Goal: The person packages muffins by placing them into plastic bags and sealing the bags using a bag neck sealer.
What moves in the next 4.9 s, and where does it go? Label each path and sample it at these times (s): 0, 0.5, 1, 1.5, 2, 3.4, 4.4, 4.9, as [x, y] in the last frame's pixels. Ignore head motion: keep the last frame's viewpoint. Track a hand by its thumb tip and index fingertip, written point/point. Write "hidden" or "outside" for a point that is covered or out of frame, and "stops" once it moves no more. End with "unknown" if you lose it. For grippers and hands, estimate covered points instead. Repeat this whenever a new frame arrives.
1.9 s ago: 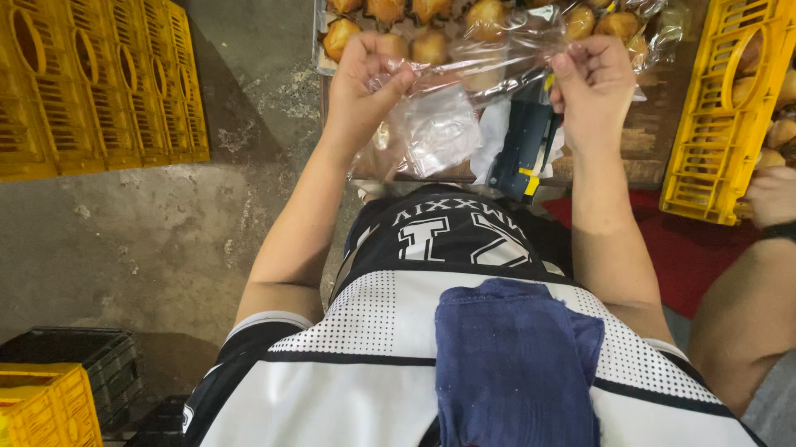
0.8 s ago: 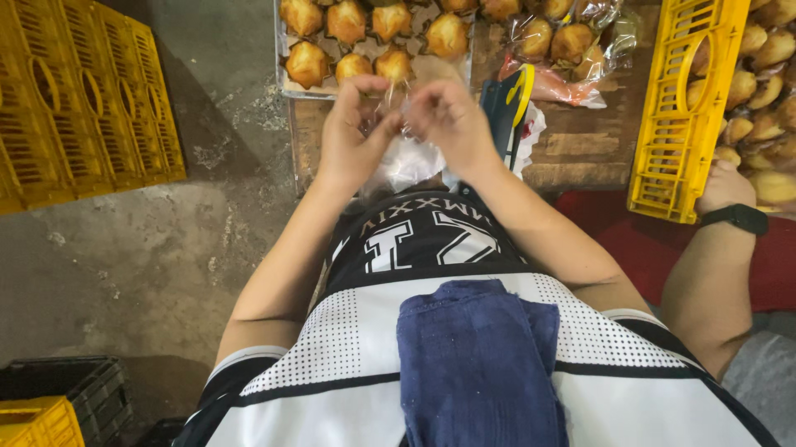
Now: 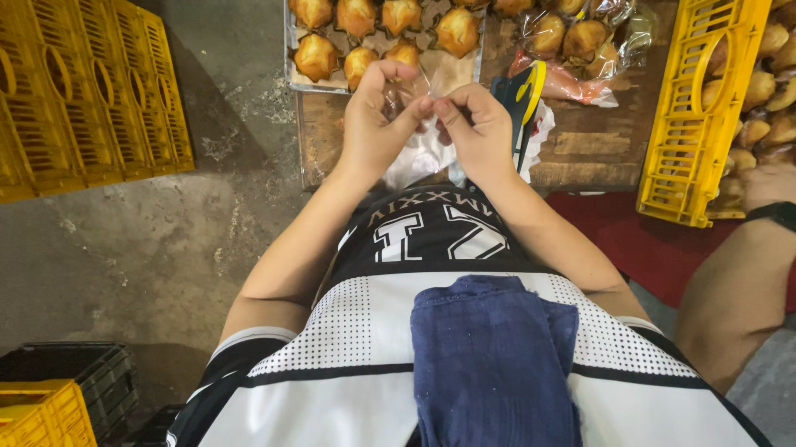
clear plastic bag: [420, 102] [412, 115] [452, 115] [453, 104] [416, 119] [487, 143] [460, 178] [608, 43]
golden muffin: hidden hidden hidden hidden [423, 79] [440, 164] [445, 185] hidden
left hand: [431, 99]/[414, 70] [431, 115]/[418, 80] [442, 99]/[440, 82] [462, 81]/[465, 69] [403, 107]/[408, 45] [481, 139]/[467, 137] [464, 170]/[451, 173] [481, 39]/[500, 12]
right hand: [438, 103]/[443, 112] [447, 116]/[445, 108] [434, 37]/[448, 18] [389, 30]/outside [436, 103]/[438, 56] [520, 140]/[520, 127] [540, 174]/[548, 174] [624, 23]/[637, 10]

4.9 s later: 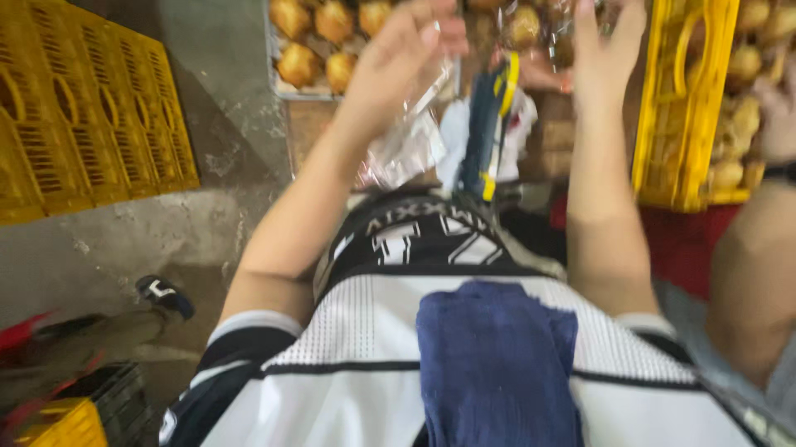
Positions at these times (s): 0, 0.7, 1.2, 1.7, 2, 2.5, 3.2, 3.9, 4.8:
clear plastic bag: [425, 89] [437, 68] [403, 92] [371, 79] [369, 142] [354, 108] [388, 88] [396, 101] [432, 182]
golden muffin: [373, 68] [373, 68] [373, 68] [373, 68] [373, 68] [399, 52] [383, 79] [392, 130] [426, 182]
left hand: [432, 37]/[450, 9] [401, 75]/[379, 99] [326, 55]/[317, 79] [321, 99]/[306, 124] [363, 158]/[336, 170] [327, 104]/[325, 87] [386, 102]/[399, 45] [390, 107]/[373, 53] [474, 173]/[457, 175]
right hand: [577, 9]/outside [499, 23]/[492, 36] [478, 116]/[484, 105] [441, 45]/[460, 36] [382, 137]/[386, 130] [403, 72]/[406, 32] [422, 94]/[401, 93] [418, 104]/[412, 98] [472, 174]/[472, 133]

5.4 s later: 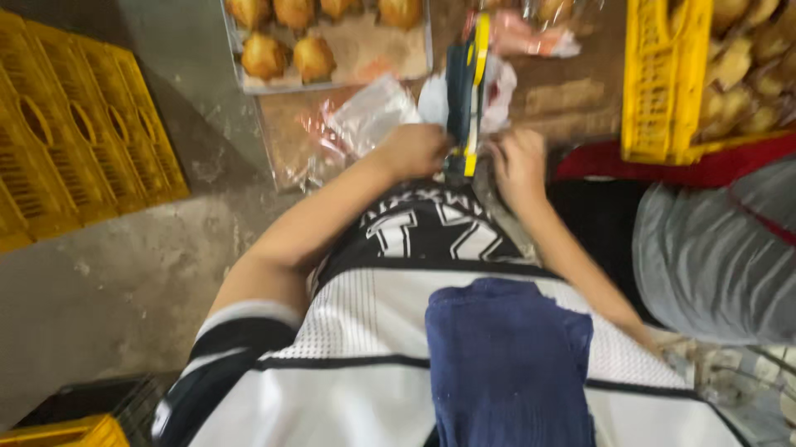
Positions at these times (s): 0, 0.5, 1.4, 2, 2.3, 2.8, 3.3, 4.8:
clear plastic bag: [458, 155] outside hidden hidden hidden hidden hidden hidden
clear plastic bag: hidden hidden [373, 17] [328, 105] [330, 92] [348, 96] [369, 75] [453, 142]
golden muffin: [484, 66] outside hidden hidden hidden hidden hidden hidden
golden muffin: [312, 57] [312, 57] [312, 57] [312, 57] [328, 23] [276, 61] [241, 83] hidden
left hand: [443, 160]/[450, 147] outside [353, 15]/[347, 42] [283, 108]/[274, 102] [303, 85]/[295, 62] [328, 77]/[335, 20] [349, 79]/[370, 21] [450, 135]/[445, 133]
right hand: [483, 149]/[485, 145] outside outside [382, 88]/[374, 77] [351, 54]/outside [378, 83]/[340, 41] [409, 135]/[389, 94] [471, 133]/[464, 136]

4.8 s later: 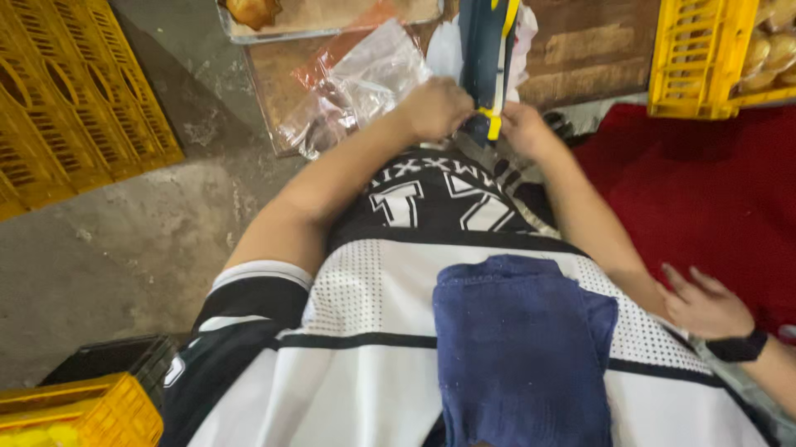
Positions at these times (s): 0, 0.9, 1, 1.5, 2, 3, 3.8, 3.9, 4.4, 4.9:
clear plastic bag: [473, 124] outside outside outside hidden hidden hidden hidden hidden hidden
clear plastic bag: hidden hidden hidden hidden hidden outside [364, 64] [348, 78] [330, 65] [383, 65]
golden muffin: outside outside outside outside outside outside outside outside outside [305, 50]
left hand: [471, 117]/[465, 116] [427, 40]/outside [394, 59]/[388, 28] [378, 76]/[364, 60] [369, 27]/[362, 25] [395, 44]/[376, 38] [355, 41]/[358, 53] [348, 63]/[337, 74] [353, 61]/[346, 54] [390, 61]/[386, 55]
right hand: [492, 115]/[484, 118] [476, 5]/outside [461, 18]/outside outside outside outside [354, 76]/[370, 59] [363, 75]/[368, 63] outside [406, 62]/[376, 28]

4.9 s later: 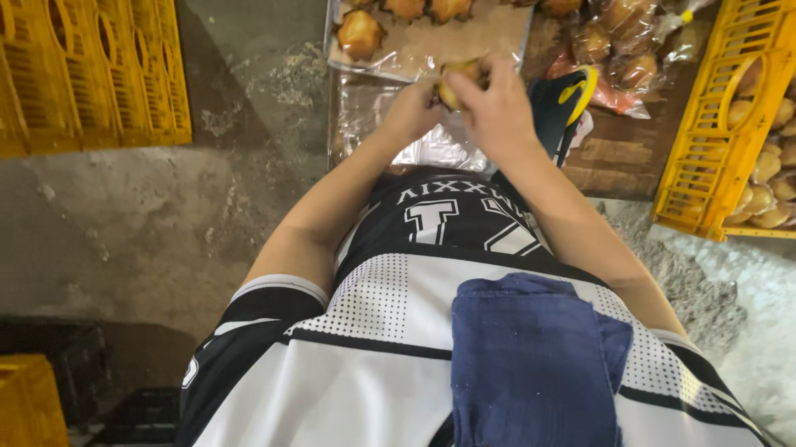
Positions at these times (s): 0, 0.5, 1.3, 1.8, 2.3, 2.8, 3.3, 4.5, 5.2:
clear plastic bag: [435, 106] [448, 117] [535, 107] [499, 182] [513, 172] [557, 164] [602, 62] hidden hidden
clear plastic bag: hidden hidden hidden hidden hidden hidden [454, 98] [454, 63] [381, 103]
golden muffin: [459, 84] [453, 121] [479, 141] [490, 180] hidden hidden hidden hidden hidden
left hand: [443, 104]/[440, 98] [439, 117]/[462, 80] [514, 139]/[535, 93] [511, 183]/[529, 177] [514, 166]/[509, 158] [411, 124]/[425, 91] [438, 118]/[444, 108] [428, 72]/[421, 76] [355, 102]/[363, 89]
right hand: [466, 110]/[453, 75] [463, 118]/[444, 95] [566, 100]/[567, 107] [526, 184]/[534, 183] [523, 181]/[517, 178] [483, 150]/[483, 142] [565, 63]/[577, 30] [442, 84]/[464, 68] [437, 35]/[451, 17]

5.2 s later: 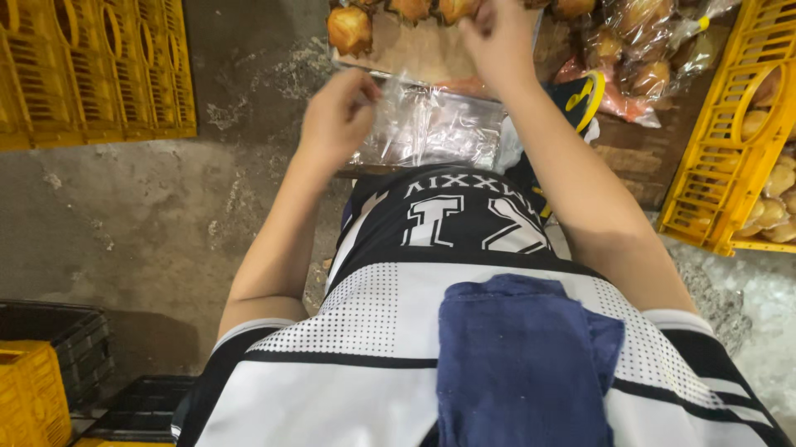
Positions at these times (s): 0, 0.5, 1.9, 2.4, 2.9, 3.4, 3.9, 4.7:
clear plastic bag: [392, 106] [422, 102] [483, 111] [507, 54] [549, 131] [521, 178] [518, 186] [467, 106]
golden muffin: hidden outside [487, 107] [473, 82] [467, 156] [483, 167] [494, 176] [444, 105]
left hand: [366, 103]/[374, 91] [407, 101]/[420, 98] [476, 116]/[511, 67] [488, 125]/[513, 37] [514, 144]/[498, 147] [520, 176]/[512, 181] [426, 120]/[429, 80] [416, 111]/[432, 88]
right hand: [450, 36]/[466, 18] [447, 3]/outside [483, 145]/[480, 105] [514, 86]/[520, 83] [637, 130]/[660, 115] [538, 183]/[544, 189] [551, 193]/[551, 186] [477, 108]/[478, 91]

